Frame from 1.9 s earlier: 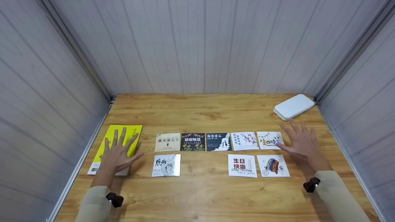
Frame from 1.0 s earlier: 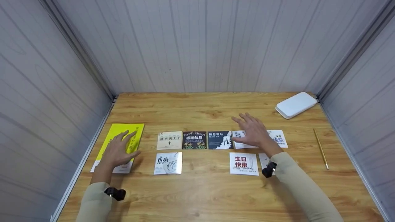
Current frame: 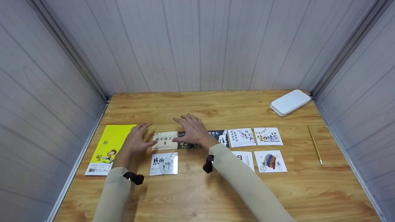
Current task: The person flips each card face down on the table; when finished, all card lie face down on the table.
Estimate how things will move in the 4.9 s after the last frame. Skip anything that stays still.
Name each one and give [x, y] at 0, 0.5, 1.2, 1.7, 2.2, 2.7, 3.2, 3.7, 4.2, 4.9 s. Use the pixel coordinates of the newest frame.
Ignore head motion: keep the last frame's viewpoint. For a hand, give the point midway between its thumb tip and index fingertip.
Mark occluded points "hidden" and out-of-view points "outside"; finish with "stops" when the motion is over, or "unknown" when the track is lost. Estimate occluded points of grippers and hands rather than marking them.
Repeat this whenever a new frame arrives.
left hand: [153, 131] [157, 134] [158, 138] [158, 139] [158, 140] [157, 139] [158, 139] [157, 139] [156, 140] [154, 136]
right hand: [171, 128] [169, 131] [170, 136] [170, 137] [170, 138] [171, 139] [171, 139] [171, 139] [170, 138] [166, 138]

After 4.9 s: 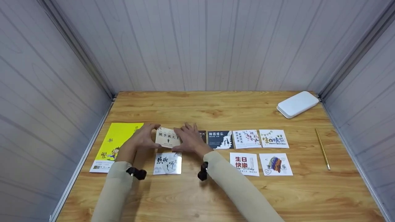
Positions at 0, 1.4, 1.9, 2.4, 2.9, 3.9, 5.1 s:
beige greeting card: [168, 138] [169, 134] [170, 134] [174, 132] [176, 133] [168, 138] [168, 140]
left hand: [158, 135] [166, 130] [170, 131] [174, 133] [175, 136] [164, 138] [167, 136]
right hand: [171, 137] [170, 137] [171, 130] [170, 127] [174, 127] [176, 136] [180, 134]

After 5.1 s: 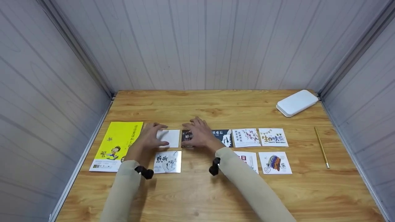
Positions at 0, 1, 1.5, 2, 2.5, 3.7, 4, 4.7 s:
dark floral greeting card: [194, 139] [194, 139] [194, 138] [194, 139] [194, 138] [192, 135] [192, 133] [192, 131]
left hand: [166, 134] [184, 135] [184, 137] [184, 137] [183, 137] [182, 131] [183, 128] [188, 126]
right hand: [180, 133] [199, 133] [200, 136] [200, 137] [199, 137] [197, 136] stops

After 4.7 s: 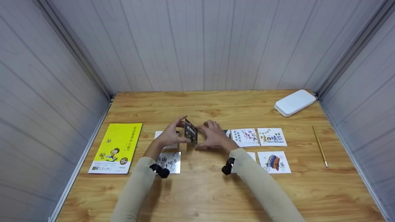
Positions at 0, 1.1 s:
right hand: [193, 136] [197, 127]

